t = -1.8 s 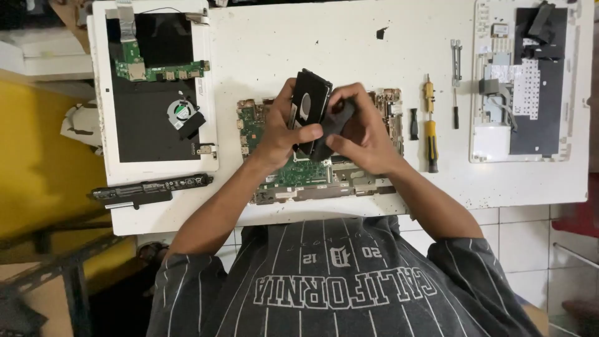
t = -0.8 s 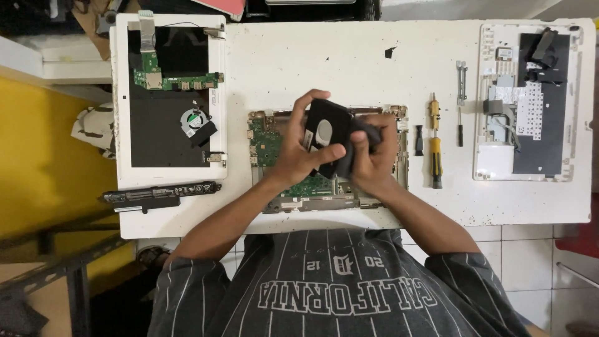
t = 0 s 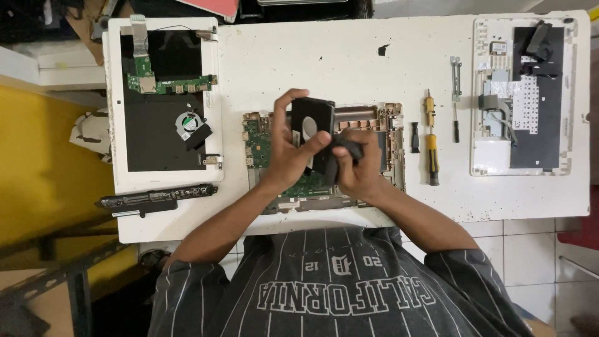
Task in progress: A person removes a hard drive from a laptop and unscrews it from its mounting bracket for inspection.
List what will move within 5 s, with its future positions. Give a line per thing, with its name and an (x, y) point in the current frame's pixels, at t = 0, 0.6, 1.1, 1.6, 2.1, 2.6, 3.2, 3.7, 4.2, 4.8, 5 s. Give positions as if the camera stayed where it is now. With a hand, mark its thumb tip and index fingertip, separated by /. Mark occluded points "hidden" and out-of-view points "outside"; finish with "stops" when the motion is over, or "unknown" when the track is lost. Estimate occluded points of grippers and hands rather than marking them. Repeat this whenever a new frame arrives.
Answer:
black hard drive: (313, 133) (323, 148) (322, 149) (320, 151) (302, 142) (298, 143) (309, 145) (318, 151) (316, 150) (310, 149) (303, 141)
dark gray cloth-like sheet: (341, 154) (356, 143) (354, 140) (351, 149) (333, 157) (326, 166) (336, 152) (343, 150) (343, 152) (332, 161) (327, 167)
left hand: (328, 140)/(305, 91) (336, 152)/(317, 107) (336, 148)/(320, 107) (337, 151)/(319, 112) (321, 140)/(297, 101) (313, 140)/(293, 104) (319, 140)/(304, 102) (333, 147)/(319, 113) (328, 146)/(314, 111) (324, 143)/(307, 107) (327, 146)/(298, 102)
right hand: (338, 148)/(342, 141) (365, 134)/(363, 127) (363, 132)/(358, 123) (356, 136)/(354, 129) (329, 153)/(330, 143) (327, 166)/(326, 155) (340, 141)/(333, 136) (357, 134)/(346, 129) (352, 131)/(343, 129) (332, 150)/(330, 144) (326, 153)/(323, 149)

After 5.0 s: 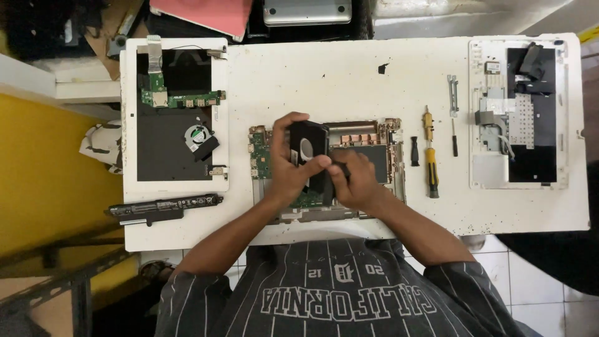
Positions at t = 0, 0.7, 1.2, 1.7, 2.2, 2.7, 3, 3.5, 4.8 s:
black hard drive: (309, 154) (316, 160) (310, 155) (308, 155) (319, 159) (321, 162) (306, 151) (302, 150) (315, 149)
dark gray cloth-like sheet: (330, 180) (335, 180) (329, 184) (331, 179) (341, 170) (346, 166) (326, 182) (322, 183) (335, 177)
left hand: (331, 159)/(304, 118) (335, 163)/(315, 122) (328, 157)/(306, 118) (327, 157)/(303, 117) (333, 160)/(316, 122) (339, 164)/(321, 124) (323, 148)/(303, 114) (320, 146)/(300, 115) (324, 151)/(322, 113)
right hand: (330, 166)/(327, 162) (346, 166)/(338, 163) (332, 173)/(329, 169) (335, 165)/(332, 163) (353, 149)/(342, 150) (362, 145)/(345, 141) (333, 168)/(328, 167) (330, 171)/(326, 171) (330, 162)/(331, 169)

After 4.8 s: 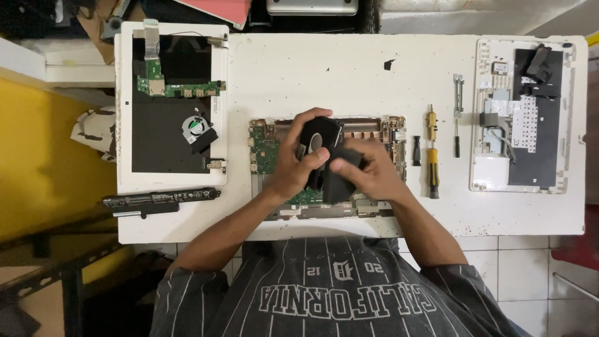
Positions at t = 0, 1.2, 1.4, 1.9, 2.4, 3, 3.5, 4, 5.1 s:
black hard drive: (320, 150) (318, 148) (320, 151) (317, 150) (315, 151) (307, 144) (310, 146) (298, 134) (333, 185)
dark gray cloth-like sheet: (339, 178) (338, 181) (344, 163) (336, 186) (335, 186) (330, 187) (322, 196) (319, 163) (327, 221)
laptop base with green motherboard: (328, 168) (328, 168) (328, 168) (328, 168) (328, 168) (328, 168) (328, 168) (328, 168) (319, 112)
left hand: (329, 152)/(329, 112) (325, 150)/(325, 112) (329, 155)/(329, 116) (327, 155)/(323, 110) (324, 155)/(320, 111) (320, 143)/(310, 105) (321, 147)/(314, 105) (322, 163)/(306, 93) (325, 221)/(359, 173)
right hand: (334, 162)/(334, 169) (328, 162)/(338, 177) (336, 142)/(343, 161) (321, 171)/(331, 178) (324, 168)/(332, 177) (323, 167)/(328, 176) (315, 180)/(322, 186) (347, 134)/(338, 127) (329, 57)/(322, 63)

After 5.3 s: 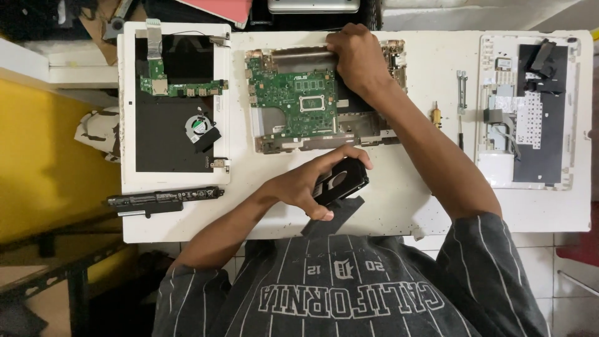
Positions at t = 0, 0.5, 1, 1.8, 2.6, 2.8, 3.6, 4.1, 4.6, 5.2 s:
black hard drive: (342, 182) (343, 180) (309, 140) (323, 170) (317, 169) (317, 169) (317, 165) (318, 164) (321, 171) (317, 174)
dark gray cloth-like sheet: (335, 216) (337, 213) (332, 168) (345, 165) (327, 176) (343, 170) (315, 194) (331, 197) (335, 202) (346, 181)
laptop base with green motherboard: (326, 97) (327, 81) stops
left hand: (335, 217)/(368, 169) (336, 212)/(370, 167) (324, 167)/(317, 99) (332, 134)/(344, 140) (330, 137)/(332, 145) (329, 137)/(333, 144) (324, 135)/(329, 142) (333, 140)/(330, 140) (339, 149)/(340, 151) (330, 142)/(333, 152)
right hand: (342, 44)/(340, 59) (342, 31)/(336, 43) (360, 82)/(326, 97) (345, 156)/(362, 145) (324, 192)/(318, 185) (328, 177)/(322, 168) (314, 209)/(302, 198) (321, 202)/(313, 204) (320, 207)/(312, 207) (337, 178)/(329, 179)

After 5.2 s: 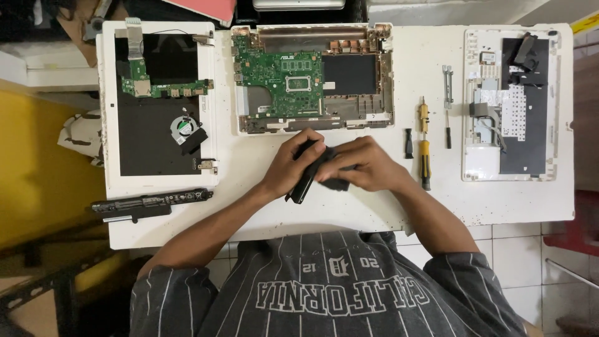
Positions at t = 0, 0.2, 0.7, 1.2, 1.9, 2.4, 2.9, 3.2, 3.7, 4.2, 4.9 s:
dark gray cloth-like sheet: (333, 179) (325, 197) (325, 205) (325, 204) (328, 193) (327, 196) (327, 188) (323, 196) (319, 204) (322, 199) (325, 181)
right hand: (324, 176)/(316, 177) (308, 197)/(302, 199) (308, 212)/(301, 212) (310, 210)/(301, 211) (312, 196)/(303, 195) (309, 199)/(300, 198) (312, 191)/(306, 192) (307, 196)/(300, 197) (301, 208)/(295, 208) (305, 201)/(299, 201) (308, 182)/(303, 180)

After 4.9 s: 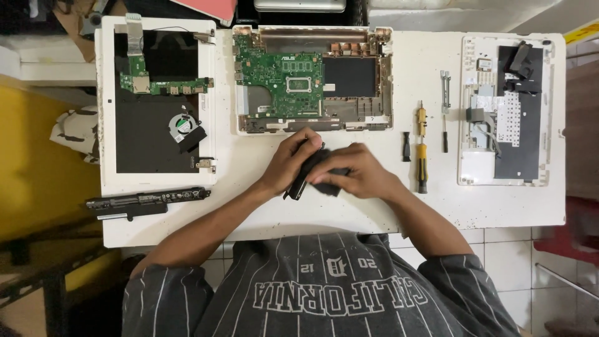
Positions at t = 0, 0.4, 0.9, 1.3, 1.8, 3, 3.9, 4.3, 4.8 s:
dark gray cloth-like sheet: (328, 181) (338, 164) (337, 173) (342, 163) (342, 165) (328, 196) (337, 177) (328, 186) (330, 193)
left hand: (314, 134)/(317, 148) (315, 134)/(317, 146) (318, 136)/(320, 149) (319, 137)/(321, 148) (320, 138)/(320, 149) (327, 146)/(325, 149) (324, 138)/(323, 145) (323, 138)/(324, 145) (329, 139)/(329, 146)
right hand: (311, 181)/(306, 179) (322, 167)/(318, 166) (320, 180)/(317, 175) (323, 167)/(323, 165) (325, 169)/(323, 171) (308, 204)/(305, 208) (319, 182)/(317, 183) (309, 191)/(306, 194) (311, 199)/(308, 203)

